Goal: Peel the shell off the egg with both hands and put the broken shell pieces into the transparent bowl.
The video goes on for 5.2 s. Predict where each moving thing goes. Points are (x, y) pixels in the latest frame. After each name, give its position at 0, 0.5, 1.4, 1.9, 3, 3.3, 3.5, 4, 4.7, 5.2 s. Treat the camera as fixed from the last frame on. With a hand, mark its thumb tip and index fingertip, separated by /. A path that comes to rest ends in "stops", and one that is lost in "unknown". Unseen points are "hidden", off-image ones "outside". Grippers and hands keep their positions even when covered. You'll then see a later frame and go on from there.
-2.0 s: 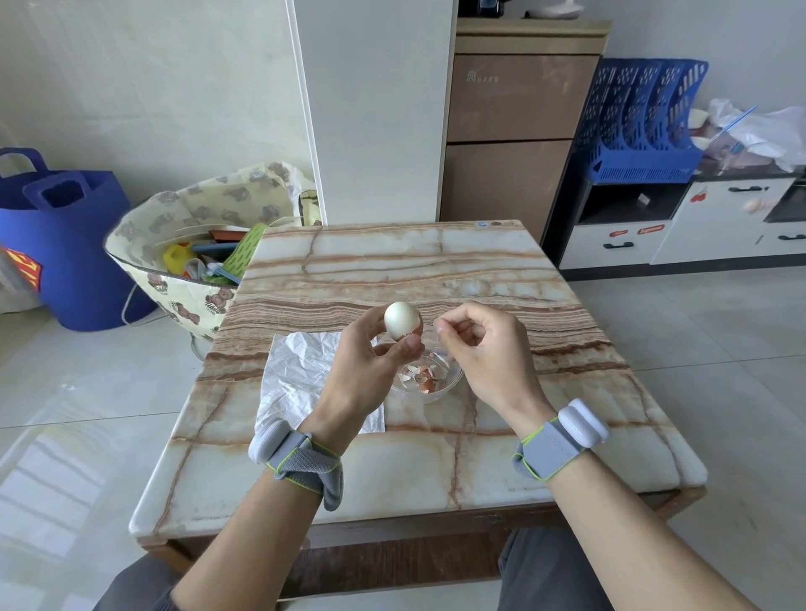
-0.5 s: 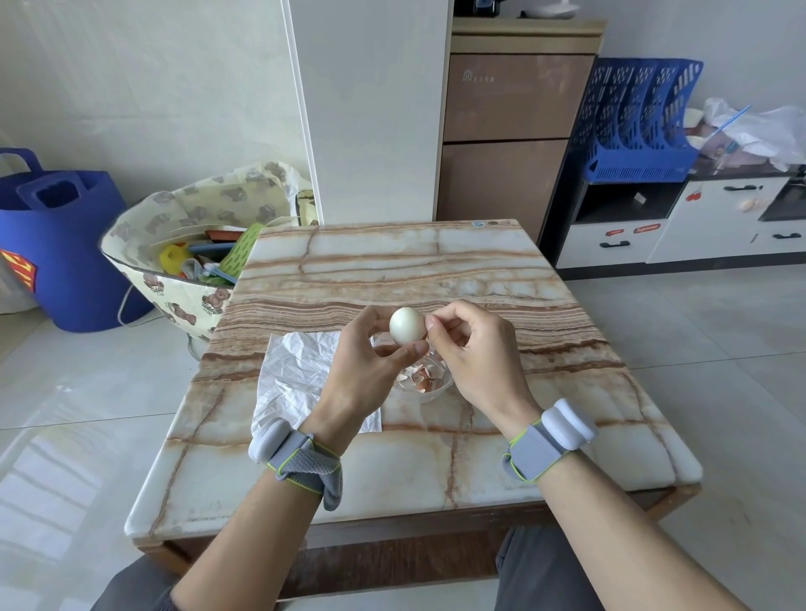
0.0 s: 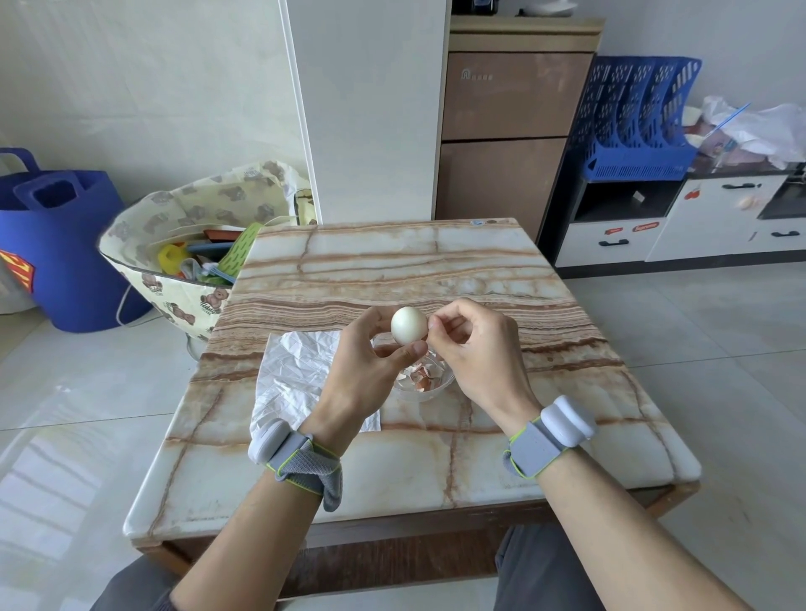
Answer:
left hand: (428, 347)/(412, 319) (418, 348)/(412, 321) (419, 346)/(411, 316) (425, 352)/(410, 320) (410, 345)/(406, 319) (430, 352)/(415, 323) (426, 349)/(411, 321) (426, 347)/(412, 323) (416, 349)/(405, 315) (423, 349)/(410, 307)

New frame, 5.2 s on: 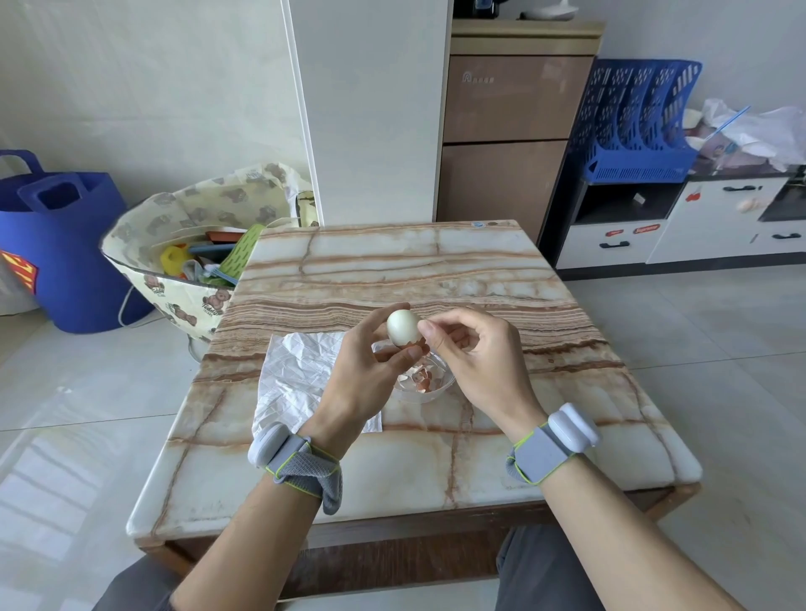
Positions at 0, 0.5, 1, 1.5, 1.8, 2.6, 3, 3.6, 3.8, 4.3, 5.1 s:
left hand: (424, 349)/(411, 308) (427, 352)/(414, 320) (426, 349)/(413, 312) (424, 355)/(413, 310) (435, 349)/(417, 308) (424, 352)/(409, 307) (424, 354)/(408, 321) (431, 359)/(410, 329) (431, 360)/(412, 327) (424, 362)/(413, 318) (414, 365)/(411, 318)
right hand: (424, 324)/(425, 329) (432, 321)/(435, 335) (437, 318)/(440, 328) (421, 322)/(423, 326) (423, 322)/(425, 331) (435, 326)/(441, 334) (435, 324)/(430, 331) (433, 331)/(434, 343) (435, 331)/(437, 341) (443, 324)/(445, 333) (445, 325)/(446, 332)

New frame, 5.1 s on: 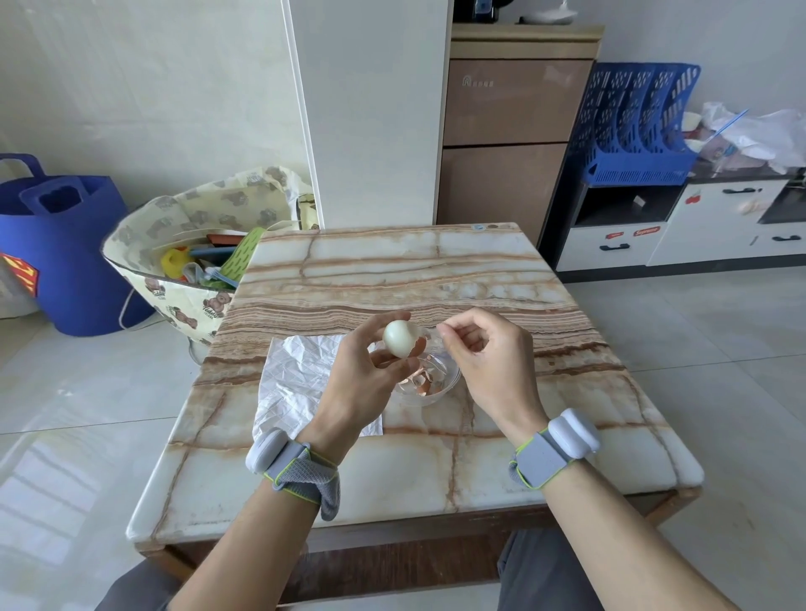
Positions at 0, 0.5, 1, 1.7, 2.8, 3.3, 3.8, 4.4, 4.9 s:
left hand: (414, 368)/(411, 321) (421, 368)/(412, 316) (429, 359)/(412, 312) (424, 359)/(402, 326) (423, 357)/(403, 322) (429, 357)/(407, 323) (429, 359)/(410, 322) (425, 356)/(415, 313) (418, 361)/(414, 313)
right hand: (445, 328)/(446, 335) (432, 331)/(426, 341) (437, 325)/(436, 334) (436, 337)/(427, 334) (432, 350)/(429, 346) (426, 331)/(427, 340) (432, 334)/(434, 348) (436, 330)/(434, 343) (449, 321)/(448, 330)

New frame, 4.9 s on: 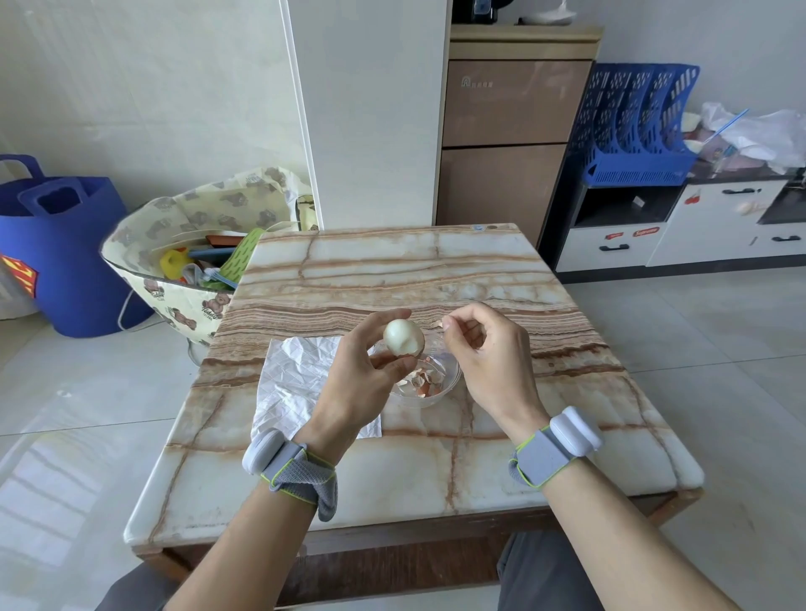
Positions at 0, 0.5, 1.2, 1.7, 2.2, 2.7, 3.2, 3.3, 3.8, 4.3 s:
partly peeled boiled egg: (403, 338) (400, 335) (406, 329) (411, 318) (407, 323) (408, 327) (407, 328) (406, 327) (403, 327) (399, 321)
left hand: (418, 363)/(414, 314) (418, 357)/(403, 323) (421, 355)/(409, 316) (427, 342)/(405, 316) (426, 347)/(402, 323) (431, 354)/(396, 326) (424, 351)/(402, 325) (423, 351)/(403, 326) (417, 351)/(402, 324) (404, 346)/(400, 317)
right hand: (449, 322)/(448, 332) (450, 339)/(437, 335) (432, 329)/(423, 322) (433, 334)/(426, 326) (437, 319)/(436, 331) (432, 323)/(432, 341) (437, 328)/(437, 338) (440, 327)/(440, 337) (454, 319)/(451, 329) (441, 341)/(439, 337)

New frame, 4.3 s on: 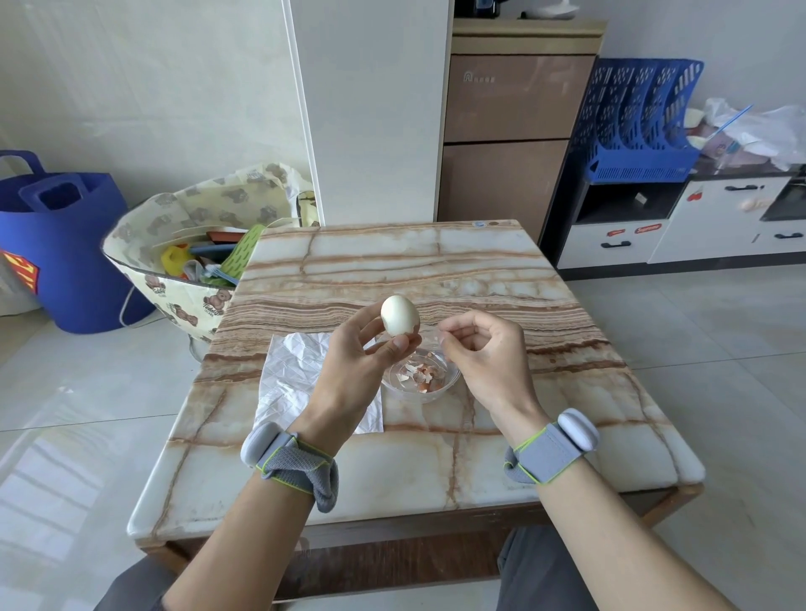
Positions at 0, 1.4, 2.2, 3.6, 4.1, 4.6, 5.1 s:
left hand: (405, 341)/(401, 313) (423, 340)/(412, 311) (423, 339)/(410, 306) (419, 337)/(409, 310) (432, 339)/(413, 305) (430, 344)/(412, 307) (425, 342)/(417, 311)
right hand: (443, 337)/(440, 333) (428, 317)/(429, 325) (440, 322)/(440, 331) (437, 309)/(432, 338) (431, 317)/(429, 334) (434, 325)/(437, 338) (439, 318)/(437, 331)

